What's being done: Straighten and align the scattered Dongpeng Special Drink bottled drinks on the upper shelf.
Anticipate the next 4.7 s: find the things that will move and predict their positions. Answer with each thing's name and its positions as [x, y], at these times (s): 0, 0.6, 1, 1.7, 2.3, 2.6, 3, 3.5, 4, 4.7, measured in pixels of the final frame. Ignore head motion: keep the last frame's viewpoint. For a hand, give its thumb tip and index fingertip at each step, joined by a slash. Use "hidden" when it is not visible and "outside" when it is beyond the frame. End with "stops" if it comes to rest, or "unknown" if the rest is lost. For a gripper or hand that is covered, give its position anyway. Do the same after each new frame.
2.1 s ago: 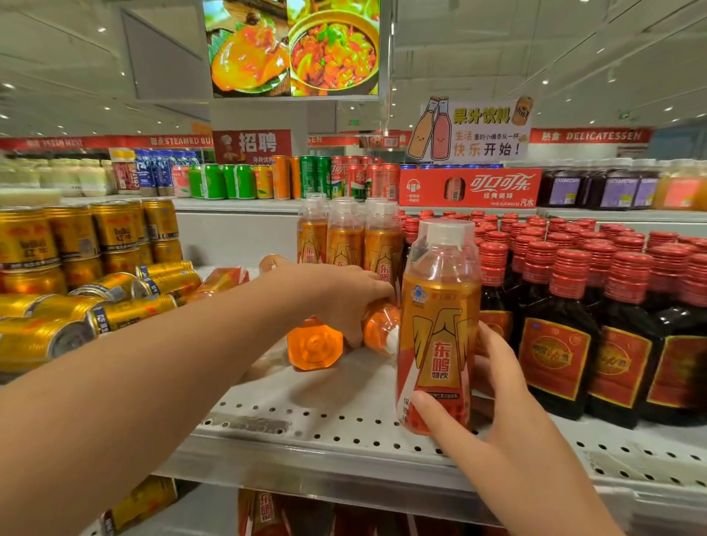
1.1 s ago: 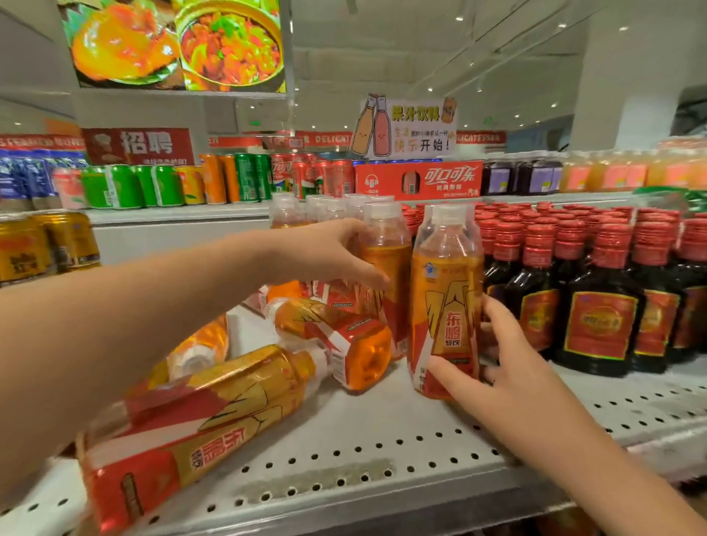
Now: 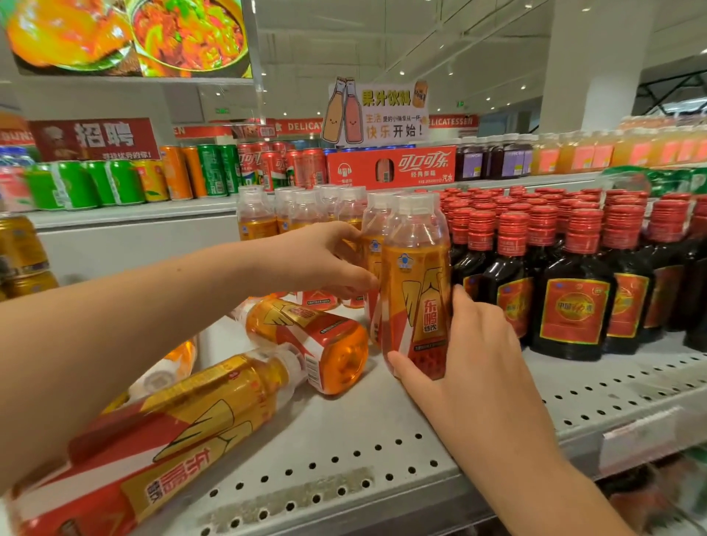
Dongpeng orange drink bottle: [377, 271] [373, 249] [373, 249] [373, 249] hidden hidden hidden hidden hidden hidden
Dongpeng orange drink bottle: [306, 338] [283, 321] [316, 333] [320, 314] [343, 330] [359, 316] [364, 311] [357, 306] [352, 297] [352, 297]
Dongpeng orange drink bottle: [160, 442] [189, 434] [197, 417] [113, 339] [220, 344] [266, 309] [309, 287] [319, 282] [309, 274] [309, 274]
Dongpeng orange drink bottle: [166, 368] [166, 368] [166, 368] [166, 368] [166, 368] [166, 368] [166, 368] [166, 368] [166, 368] [155, 332]
left hand: [378, 281]/[374, 246] [244, 412]/[208, 381] [213, 448]/[166, 423] [93, 416]/[24, 366] [220, 368]/[225, 303] [277, 323]/[249, 293] [322, 323]/[297, 283] [330, 325]/[309, 278] [265, 306]/[261, 263] [184, 270]/[200, 256]
right hand: [389, 350]/[454, 278] [273, 330]/[273, 306] [249, 318]/[291, 323] [227, 331]/[307, 254] [269, 371]/[354, 268] [301, 350]/[390, 264] [321, 353]/[396, 362] [335, 365]/[360, 389] [296, 396]/[294, 404] [91, 360]/[166, 318]

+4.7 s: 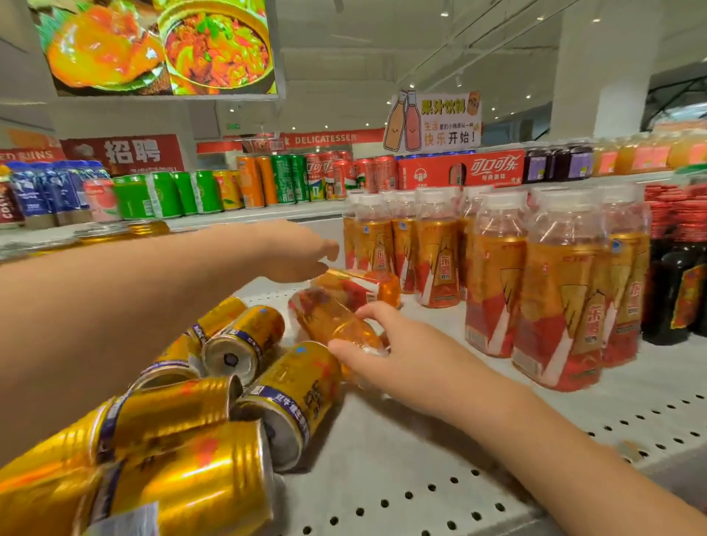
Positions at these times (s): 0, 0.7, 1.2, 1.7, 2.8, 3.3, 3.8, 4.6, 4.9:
Dongpeng orange drink bottle: [335, 324] [363, 324] [421, 302] [459, 315] [478, 319] [475, 313] [501, 307] [479, 305] [479, 305]
Dongpeng orange drink bottle: [359, 288] [365, 285] [380, 239] [397, 272] [420, 286] [437, 282] stops
left hand: [327, 267]/[332, 255] [358, 305]/[372, 273] [390, 277]/[433, 249] [383, 298]/[434, 293] [444, 287]/[424, 274] [488, 354]/[442, 311] [526, 352]/[474, 331] [451, 309]/[439, 288] [475, 324]/[460, 308]
right hand: [327, 345]/[347, 309] [374, 345]/[394, 282] [456, 289]/[463, 237] [473, 208]/[468, 183] [475, 386]/[504, 293] [489, 377]/[510, 306] [568, 377]/[546, 368] [600, 363]/[593, 376] [606, 363]/[583, 368]

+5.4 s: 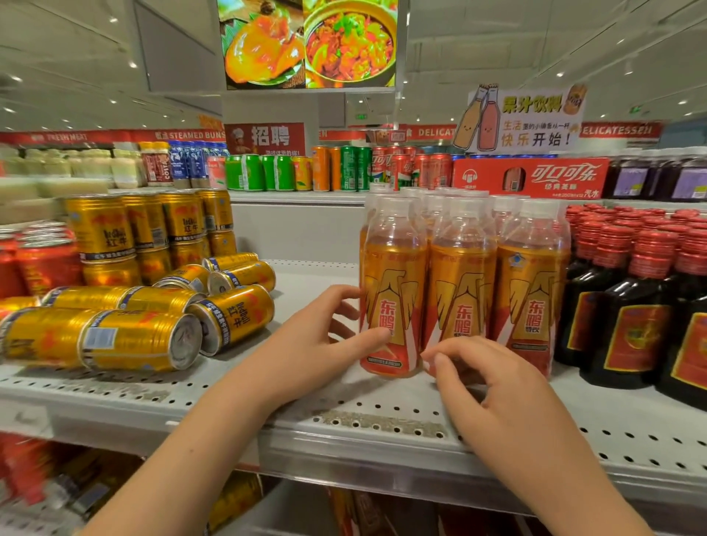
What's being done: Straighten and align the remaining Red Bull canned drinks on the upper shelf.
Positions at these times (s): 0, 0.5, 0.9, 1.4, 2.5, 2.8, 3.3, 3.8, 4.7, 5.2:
gold Red Bull can: [141, 340] [141, 340] [139, 341] [160, 340] [147, 313] [146, 315] [138, 283] [212, 235] [222, 241] [222, 241]
gold Red Bull can: [232, 318] [232, 318] [232, 318] [238, 307] [256, 302] [237, 319] [229, 318] [217, 318] [211, 304] [211, 304]
gold Red Bull can: [42, 336] [42, 336] [42, 336] [42, 336] [42, 336] [42, 336] [42, 336] [42, 336] [90, 338] [63, 317]
gold Red Bull can: [160, 301] [160, 301] [160, 301] [160, 301] hidden hidden hidden hidden [129, 308] [177, 303]
left hand: [391, 325]/[372, 286] [167, 355]/[183, 326] [86, 371]/[119, 309] [129, 368]/[165, 306] [119, 344]/[153, 281] [120, 346]/[150, 281] [123, 315]/[134, 254] [200, 235]/[211, 213] [38, 366]/[83, 307] outside/[47, 292]
right hand: [436, 364]/[416, 365] [238, 362]/[226, 346] [188, 352]/[186, 289] [195, 329]/[281, 279] [260, 340]/[243, 256] [241, 363]/[223, 263] [208, 332]/[255, 266] [203, 311]/[230, 283] [99, 321]/[97, 287] [138, 324]/[163, 286]

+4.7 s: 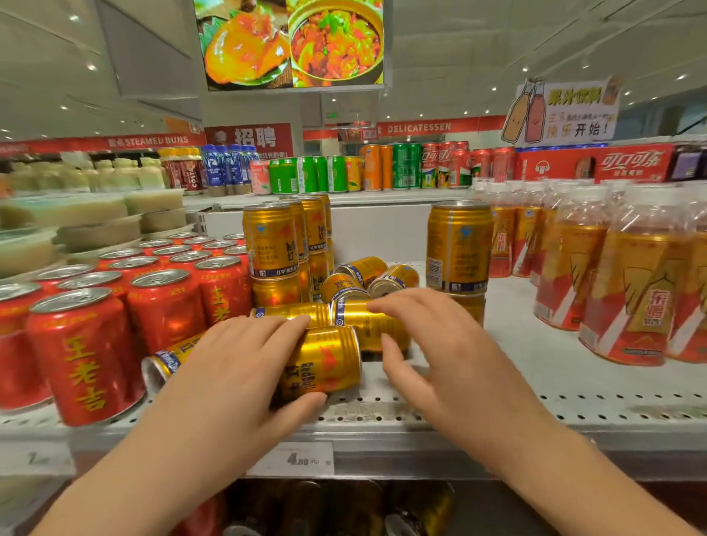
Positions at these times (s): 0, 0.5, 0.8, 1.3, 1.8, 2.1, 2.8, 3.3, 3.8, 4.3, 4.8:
gold Red Bull can: [315, 361] [287, 344] [283, 330] [327, 286] [348, 308] [345, 327] [326, 326] [402, 237] [407, 257] [423, 260] [496, 261]
gold Red Bull can: [370, 324] [362, 315] [383, 322] [402, 333] [455, 352] [439, 337] [410, 349] [413, 348] [417, 353] [419, 355] [491, 363]
left hand: [331, 397]/[309, 328] [306, 387]/[293, 315] [304, 381]/[288, 303] [350, 320]/[324, 270] [369, 332]/[340, 295] [373, 348]/[338, 310] [355, 344]/[326, 305] [426, 251]/[401, 233] [429, 266]/[396, 249] [454, 316]/[417, 277] [534, 326]/[485, 278]
right hand: [382, 340]/[368, 303] [350, 341]/[359, 298] [353, 358]/[372, 295] [384, 365]/[408, 311] [438, 379]/[445, 289] [411, 376]/[424, 291] [374, 356]/[382, 270] [444, 350]/[453, 304] [431, 379]/[443, 320] [416, 383]/[437, 314] [501, 395]/[506, 312]

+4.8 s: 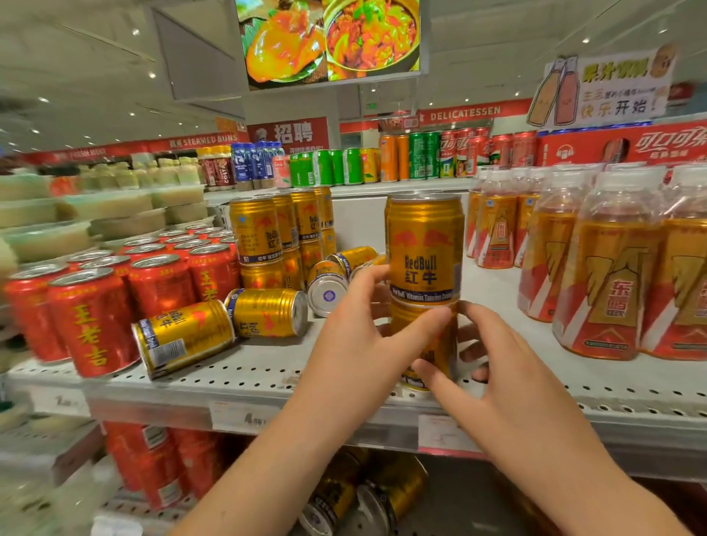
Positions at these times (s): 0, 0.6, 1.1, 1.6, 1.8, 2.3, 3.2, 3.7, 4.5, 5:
gold Red Bull can: [424, 248] [518, 234] stops
gold Red Bull can: [424, 345] [511, 315] stops
gold Red Bull can: [184, 336] [184, 336] [197, 328] [161, 307] [185, 265] [260, 242] [279, 244] [323, 236] [395, 228] [397, 224]
gold Red Bull can: [266, 313] [266, 313] [261, 315] [270, 301] [261, 319] [268, 323] [279, 321] [326, 311] [395, 299] [410, 283]
left hand: [451, 310]/[418, 264] [191, 341]/[183, 303] [191, 372]/[183, 322] [186, 332]/[165, 272] [203, 281]/[182, 233] [264, 252]/[261, 223] [285, 305]/[283, 260] [338, 294]/[326, 251] [412, 281]/[393, 247] [361, 282]/[352, 250]
right hand: [410, 371]/[438, 297] [253, 338]/[270, 285] [247, 339]/[270, 284] [249, 319]/[280, 257] [242, 329]/[263, 261] [252, 321]/[270, 295] [256, 320]/[295, 288] [309, 356]/[349, 298] [410, 314]/[424, 276] [381, 305]/[374, 284]

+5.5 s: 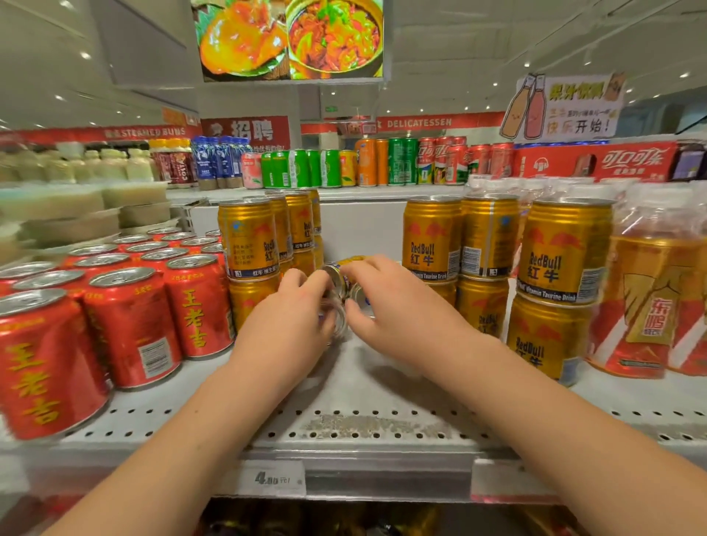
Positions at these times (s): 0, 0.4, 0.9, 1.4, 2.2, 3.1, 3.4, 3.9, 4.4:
gold Red Bull can: [329, 304] [310, 322] [300, 332] [275, 333] [270, 250] [458, 262] [493, 261] stops
gold Red Bull can: [360, 298] [385, 277] [350, 295] [351, 306] [336, 340] [450, 360] [482, 363] stops
gold Red Bull can: [351, 265] [351, 265] [351, 265] [351, 265] [351, 265] [351, 265] [351, 265] [362, 271] [354, 294]
left hand: [339, 310]/[330, 290] [304, 295]/[298, 306] [304, 319]/[270, 326] [291, 332]/[262, 343] [268, 255]/[267, 245] [482, 280]/[453, 258] [501, 275]/[466, 261] [371, 275]/[362, 248] [372, 306]/[337, 280]
right hand: [347, 297]/[340, 273] [352, 315]/[353, 285] [333, 303]/[350, 305] [326, 321]/[360, 301] [298, 361]/[335, 296] [427, 377]/[459, 324] [478, 386]/[504, 317] [510, 382]/[520, 411] [506, 384]/[513, 412]

